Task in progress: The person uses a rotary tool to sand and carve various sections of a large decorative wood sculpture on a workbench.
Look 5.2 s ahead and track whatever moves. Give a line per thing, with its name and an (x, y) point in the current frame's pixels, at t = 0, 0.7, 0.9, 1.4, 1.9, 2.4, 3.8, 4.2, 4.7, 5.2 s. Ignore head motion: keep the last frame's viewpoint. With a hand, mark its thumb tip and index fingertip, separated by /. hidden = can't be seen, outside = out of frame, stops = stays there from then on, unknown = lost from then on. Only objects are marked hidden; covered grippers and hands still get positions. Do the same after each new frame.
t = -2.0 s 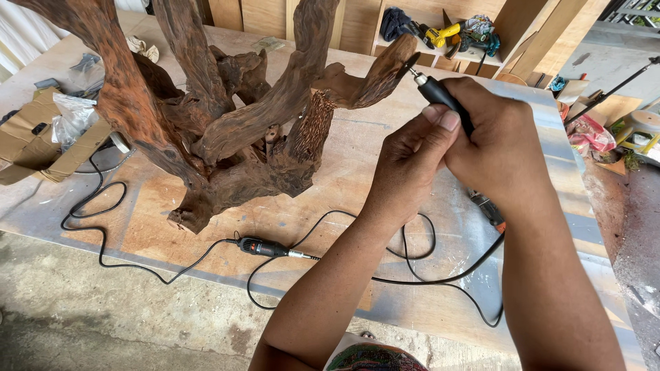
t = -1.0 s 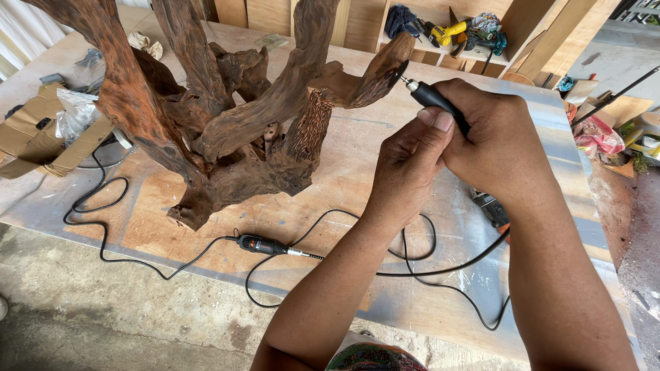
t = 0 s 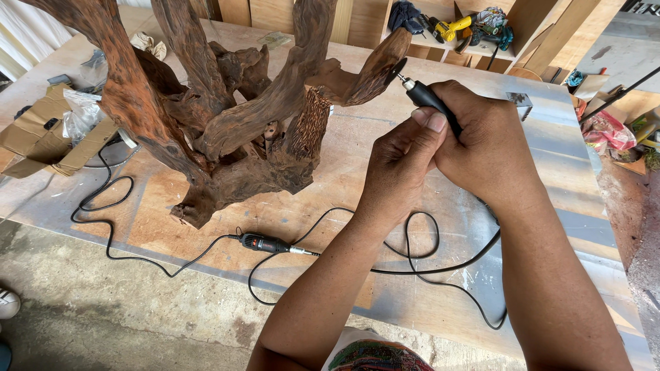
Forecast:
black rotary tool handpiece with disc and flexible shaft: (425, 97) (429, 78) (426, 80) (423, 83) (414, 78) (419, 74) (395, 98) (392, 109) (379, 123) (366, 128)
left hand: (438, 122)/(452, 123) (441, 105)/(456, 106) (437, 107)/(454, 108) (433, 112)/(452, 109) (428, 107)/(447, 112) (435, 97)/(450, 102) (403, 121)/(405, 142) (399, 134)/(412, 146) (384, 148)/(400, 157) (370, 154)/(386, 163)
right hand: (426, 113)/(429, 123) (439, 107)/(455, 119) (442, 114)/(446, 118) (428, 111)/(433, 116) (418, 105)/(426, 114) (426, 98)/(438, 117) (400, 121)/(412, 134) (394, 132)/(410, 146) (380, 141)/(395, 155) (366, 146)/(376, 150)

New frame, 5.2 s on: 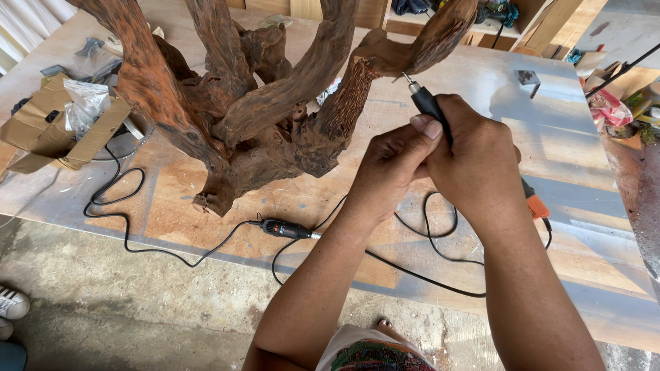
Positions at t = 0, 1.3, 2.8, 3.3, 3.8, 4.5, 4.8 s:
black rotary tool handpiece with disc and flexible shaft: (425, 101) (383, 116) (400, 113) (385, 116) (391, 114) (386, 115) (383, 116)
left hand: (432, 128)/(448, 137) (380, 132)/(396, 132) (398, 128)/(420, 126) (385, 132)/(405, 138) (390, 128)/(409, 132) (383, 129)/(403, 125) (382, 131)/(399, 126)
right hand: (424, 120)/(432, 124) (369, 120)/(377, 104) (386, 117)/(397, 99) (373, 122)/(382, 104) (378, 120)/(385, 102) (372, 116)/(380, 99) (370, 120)/(378, 104)

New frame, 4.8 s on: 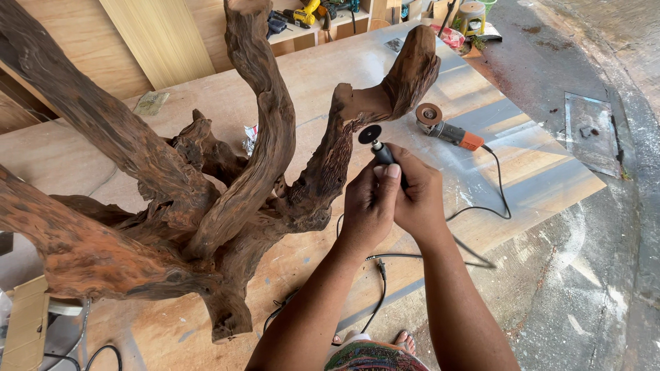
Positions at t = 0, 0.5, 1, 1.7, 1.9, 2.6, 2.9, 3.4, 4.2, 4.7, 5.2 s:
black rotary tool handpiece with disc and flexible shaft: (384, 156) (384, 149) (380, 151) (382, 153) (381, 150) (386, 161) (406, 162) (398, 150) (394, 150) (393, 161) (384, 151)
left hand: (391, 169)/(395, 154) (389, 161)/(395, 148) (386, 164)/(391, 153) (390, 166)/(395, 152) (387, 163)/(392, 149) (391, 175)/(398, 160) (413, 171)/(419, 158) (404, 161)/(403, 146) (399, 161)/(396, 145) (401, 171)/(401, 156) (393, 160)/(392, 150)
right hand: (378, 166)/(377, 148) (376, 159)/(376, 141) (373, 161)/(372, 144) (377, 162)/(375, 145) (374, 160)/(372, 144) (382, 169)/(379, 155) (406, 163)/(399, 151) (393, 155)/(392, 138) (389, 152)/(388, 136) (389, 166)/(386, 150) (379, 156)/(378, 139)

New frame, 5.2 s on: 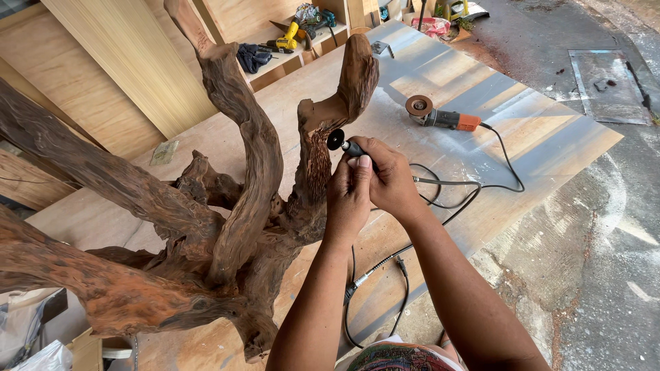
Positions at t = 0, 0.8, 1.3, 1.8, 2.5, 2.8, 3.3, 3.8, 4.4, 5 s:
black rotary tool handpiece with disc and flexible shaft: (356, 150) (362, 146) (354, 150) (356, 148) (364, 145) (363, 145) (368, 143) (372, 151) (365, 138) (370, 133)
left hand: (366, 157)/(367, 148) (371, 153)/(371, 142) (365, 158)/(365, 147) (366, 155)/(367, 144) (372, 153)/(374, 141) (371, 149)/(374, 138) (374, 144)/(378, 130) (377, 153)/(381, 139) (369, 141)/(370, 124) (375, 139)/(375, 120)
right hand: (351, 156)/(346, 141) (357, 152)/(353, 137) (352, 156)/(345, 143) (352, 155)/(346, 140) (357, 150)/(353, 136) (356, 148)/(351, 135) (362, 144)/(356, 132) (371, 152)/(361, 139) (367, 141)/(354, 127) (376, 136)/(363, 120)

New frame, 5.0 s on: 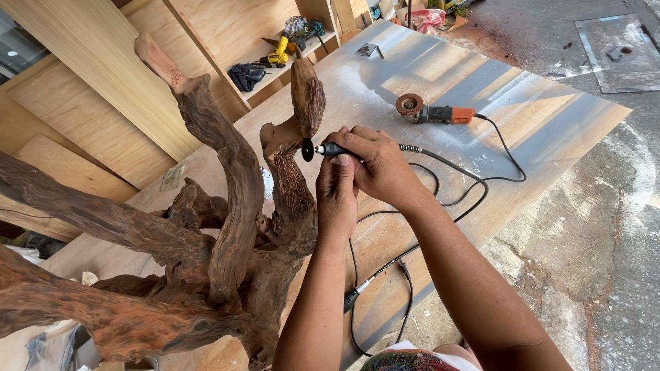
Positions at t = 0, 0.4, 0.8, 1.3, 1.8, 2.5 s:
black rotary tool handpiece with disc and flexible shaft: (334, 149) (333, 165) (336, 156) (339, 147) (335, 145) (331, 158)
left hand: (340, 155)/(341, 135) (342, 173)/(352, 155) (348, 164)/(360, 153) (349, 161)/(358, 147) (349, 156)/(364, 157) (341, 167)/(356, 182)
right hand: (338, 153)/(323, 139) (343, 172)/(323, 158) (347, 165)/(328, 151) (349, 159)/(331, 142) (351, 158)/(334, 138) (347, 175)/(332, 153)

